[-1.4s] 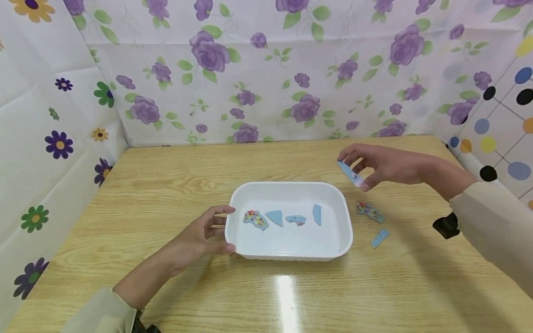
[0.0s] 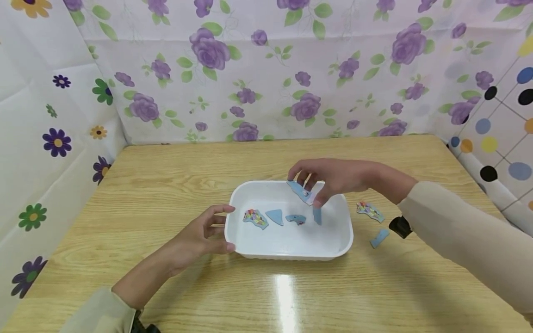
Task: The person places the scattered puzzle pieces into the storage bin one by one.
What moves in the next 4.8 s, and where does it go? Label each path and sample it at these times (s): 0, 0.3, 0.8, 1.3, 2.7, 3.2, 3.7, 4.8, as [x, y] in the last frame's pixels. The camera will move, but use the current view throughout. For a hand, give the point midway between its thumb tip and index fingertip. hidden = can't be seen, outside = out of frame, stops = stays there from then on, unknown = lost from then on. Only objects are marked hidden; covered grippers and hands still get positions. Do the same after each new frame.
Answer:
long light blue puzzle piece: [301, 191] [292, 201] [279, 215] [274, 223] [268, 243] stops
right hand: [296, 194] [289, 202] [275, 215] [271, 223] [270, 222] [277, 213] [286, 206] [327, 183]

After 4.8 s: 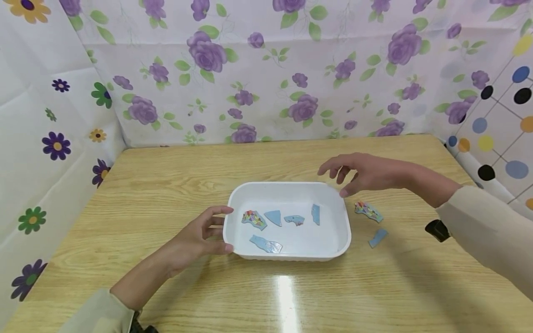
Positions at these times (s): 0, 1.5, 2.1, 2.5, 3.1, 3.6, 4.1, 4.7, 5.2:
multicolored puzzle piece: [368, 212] [368, 212] [368, 212] [368, 212] [369, 211] [368, 211] [368, 210] [369, 210] [370, 201]
right hand: [324, 183] [361, 195] [362, 201] [363, 204] [364, 211] [363, 212] [364, 212] [363, 209] [364, 202]

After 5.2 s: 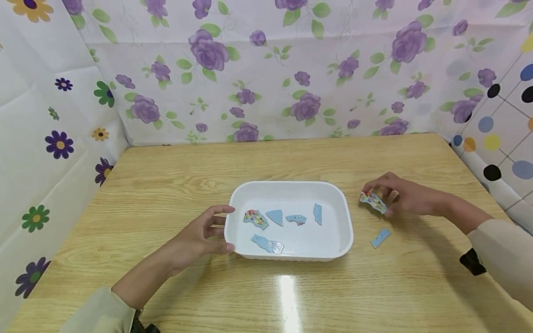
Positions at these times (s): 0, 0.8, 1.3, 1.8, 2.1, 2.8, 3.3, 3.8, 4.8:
multicolored puzzle piece: [373, 202] [373, 193] [375, 184] [368, 182] [354, 185] [328, 202] [311, 212] [301, 233] [293, 241]
right hand: [366, 202] [368, 193] [368, 184] [361, 181] [349, 184] [325, 202] [310, 211] [299, 232] [304, 217]

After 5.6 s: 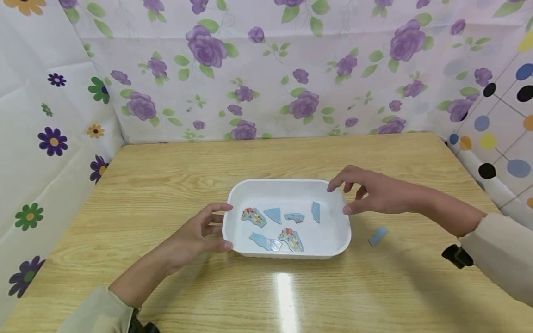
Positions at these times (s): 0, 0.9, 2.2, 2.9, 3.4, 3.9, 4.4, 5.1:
small blue rectangular puzzle piece: [378, 236] [378, 236] [379, 237] [378, 234] [379, 224] [378, 210] [358, 205] [328, 221]
right hand: [330, 201] [361, 198] [376, 231] [377, 229] [378, 218] [378, 203] [359, 196] [328, 212]

